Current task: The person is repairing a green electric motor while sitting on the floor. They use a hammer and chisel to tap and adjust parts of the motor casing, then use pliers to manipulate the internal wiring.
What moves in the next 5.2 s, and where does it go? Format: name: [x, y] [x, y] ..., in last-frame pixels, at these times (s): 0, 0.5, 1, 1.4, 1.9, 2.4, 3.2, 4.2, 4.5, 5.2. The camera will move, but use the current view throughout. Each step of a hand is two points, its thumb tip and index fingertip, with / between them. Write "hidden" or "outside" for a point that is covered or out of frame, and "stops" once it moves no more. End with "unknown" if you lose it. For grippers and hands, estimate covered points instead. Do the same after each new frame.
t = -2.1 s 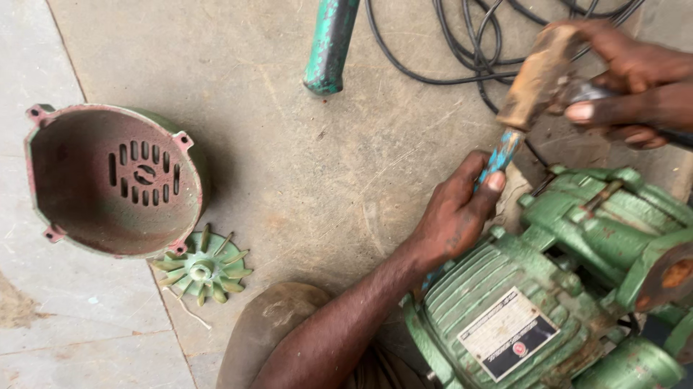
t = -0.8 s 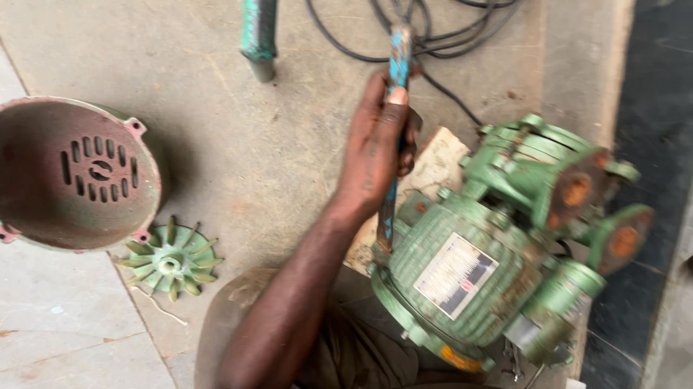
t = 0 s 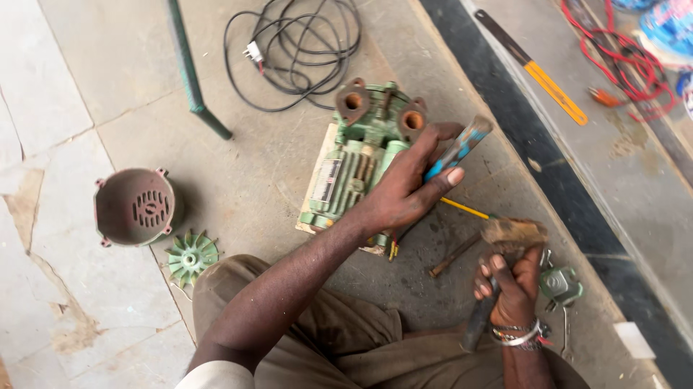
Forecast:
rusty hammer with metal handle: [501, 265] [515, 270] [594, 213] [624, 209] [625, 272] [535, 199] [403, 270] [487, 267] [508, 274] [473, 279]
blue chisel: [439, 171] [475, 201] [486, 207] [485, 212] [472, 202] [436, 171] [285, 203] [378, 281] [391, 252] [369, 237]
green electric pump motor: [363, 162] [363, 162] [363, 162] [363, 162] [363, 162] [363, 162] [370, 168] [346, 145] stops
left hand: [460, 170]/[460, 130] [481, 212]/[488, 187] [484, 226]/[490, 202] [486, 227]/[489, 209] [479, 214]/[482, 195] [455, 174]/[460, 148] [294, 187]/[291, 181] [394, 298]/[404, 288] [407, 273]/[436, 255] [385, 253]/[396, 248]
right hand: [497, 257]/[513, 233] [511, 257]/[533, 234] [592, 227]/[680, 170] [613, 218]/outside [600, 252]/outside [504, 204]/[584, 192] [403, 255]/[410, 248] [490, 242]/[488, 238] [514, 245]/[512, 250] [469, 268]/[468, 271]

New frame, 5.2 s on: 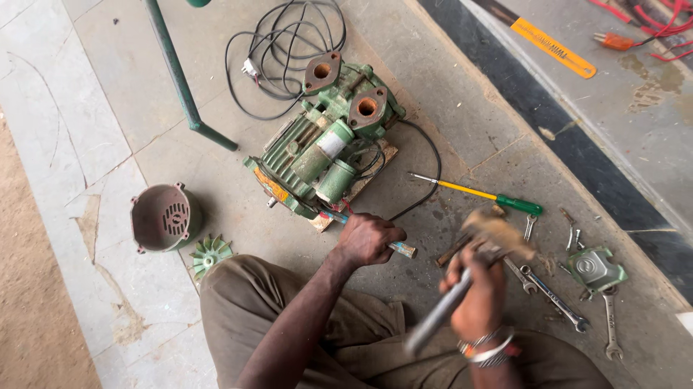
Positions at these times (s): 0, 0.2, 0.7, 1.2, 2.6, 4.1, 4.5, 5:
rusty hammer with metal handle: [474, 265] [449, 283] [440, 313] [434, 302] [486, 245] [426, 308] [436, 316] [455, 339]
blue chisel: [368, 230] [368, 231] [363, 235] [364, 237] [391, 234] [374, 243] [371, 254] [367, 252]
left hand: [386, 245]/[396, 239] [388, 245]/[395, 238] [381, 250]/[385, 245] [378, 253]/[382, 245] [388, 231]/[374, 219] [379, 231]/[373, 230] [369, 239]/[364, 239] [361, 234]/[358, 234]
right hand: [469, 253]/[469, 257] [435, 278]/[436, 264] [413, 299]/[412, 280] [411, 297]/[418, 272] [485, 248]/[475, 221] [431, 319]/[417, 309] [439, 327]/[424, 316] [437, 344]/[428, 323]

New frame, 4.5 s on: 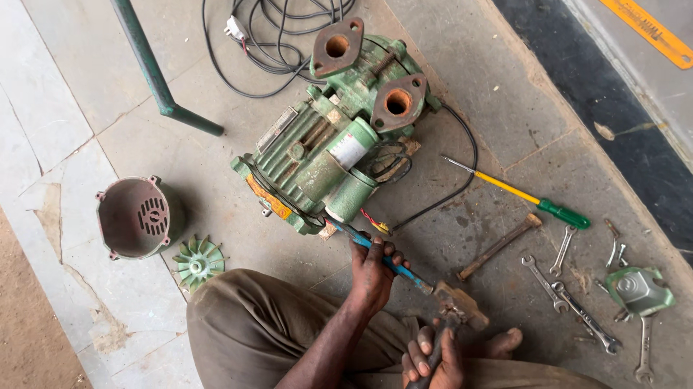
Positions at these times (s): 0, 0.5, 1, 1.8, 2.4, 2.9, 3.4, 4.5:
rusty hammer with metal handle: [449, 322] [478, 362] [453, 336] [373, 170] [321, 153] [328, 135] [322, 135] [303, 146]
blue chisel: [381, 256] [378, 257] [376, 252] [420, 251] [434, 250] [434, 250] [433, 251] [429, 261]
left hand: [379, 239]/[373, 238] [371, 236]/[368, 237] [370, 233]/[369, 232] [396, 215]/[396, 213] [418, 223]/[413, 217] [416, 223]/[412, 217] [414, 224]/[407, 216] [410, 230]/[403, 221]
right hand: [452, 335]/[436, 322] [457, 365]/[447, 341] [430, 351]/[433, 332] [382, 207]/[391, 153] [323, 157]/[322, 162] [330, 149]/[327, 153] [324, 144]/[320, 149] [301, 157]/[299, 160]

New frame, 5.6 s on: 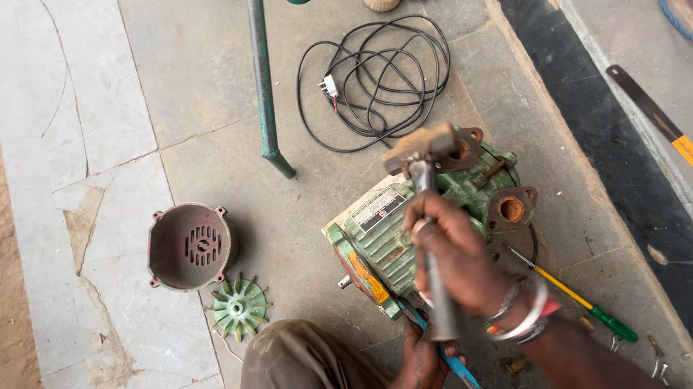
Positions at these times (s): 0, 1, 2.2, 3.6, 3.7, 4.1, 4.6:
rusty hammer with metal handle: [427, 194] [402, 244] [397, 256] [415, 227] [418, 214] [441, 273] [531, 346]
blue chisel: [442, 346] [451, 355] [446, 362] [447, 368] [451, 374] [449, 370] [442, 365]
left hand: [437, 325]/[413, 308] [443, 320]/[434, 310] [432, 320]/[428, 313] [435, 328]/[422, 315] [434, 326]/[421, 314] [436, 330]/[425, 317] [422, 327]/[414, 320]
right hand: [408, 236]/[400, 239] [407, 259]/[401, 262] [406, 270]/[398, 273] [405, 253]/[395, 254] [395, 256]/[386, 255] [452, 326]/[436, 307] [525, 373]/[511, 339]

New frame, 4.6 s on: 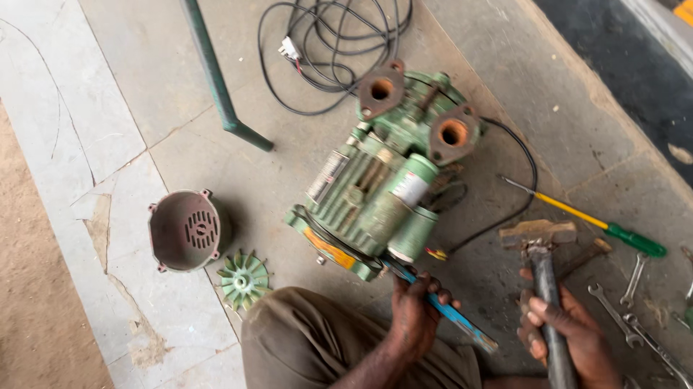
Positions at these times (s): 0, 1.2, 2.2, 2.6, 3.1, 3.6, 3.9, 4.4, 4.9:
rusty hammer with metal handle: [544, 276] [511, 222] [516, 216] [522, 219] [528, 224] [529, 227] [570, 231] [471, 182] [374, 179]
blue chisel: [442, 305] [459, 300] [477, 287] stops
green electric pump motor: [384, 173] [384, 173] [382, 171] [390, 164] [397, 165] [398, 167] [407, 165] [417, 165] [446, 164]
left hand: [426, 274]/[419, 269] [460, 283]/[438, 274] [313, 213]/[294, 189] [302, 206]/[300, 196] [309, 211]/[305, 196] [286, 218]/[307, 196] [306, 242]/[323, 230] [344, 243]/[398, 216] [378, 235]/[421, 218]
right hand: [538, 304]/[522, 273] [511, 262]/[527, 224] [515, 254]/[534, 233] [516, 255]/[538, 241] [524, 259]/[544, 241] [527, 263]/[545, 240] [548, 268]/[552, 247] [459, 205]/[483, 122] [339, 171]/[342, 99]

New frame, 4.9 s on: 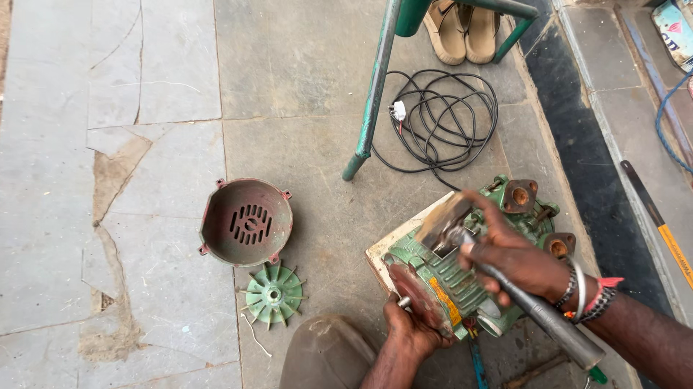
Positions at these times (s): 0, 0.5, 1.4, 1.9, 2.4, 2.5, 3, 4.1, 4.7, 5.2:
rusty hammer with metal handle: [482, 259] [493, 240] [478, 264] [489, 245] [477, 267] [477, 266] [482, 258] [570, 372] [426, 346] [419, 349]
green electric pump motor: [471, 257] [470, 261] [472, 259] [473, 258] [469, 255] [471, 255] [470, 258] [459, 249] [435, 237] [427, 230]
left hand: [393, 294]/[433, 293] [401, 294]/[435, 293] [399, 293]/[431, 296] [399, 290]/[431, 292] [397, 290]/[430, 292] [397, 290]/[430, 291] [396, 291]/[428, 294] [377, 279]/[410, 293] [357, 241]/[360, 216] [341, 236]/[345, 223]
right hand: [462, 242]/[468, 185] [473, 237]/[490, 179] [457, 252]/[464, 199] [474, 234]/[491, 186] [461, 252]/[468, 207] [465, 247]/[473, 199] [461, 247]/[476, 195] [539, 380]/[552, 333] [421, 340]/[419, 338] [418, 348]/[417, 335]

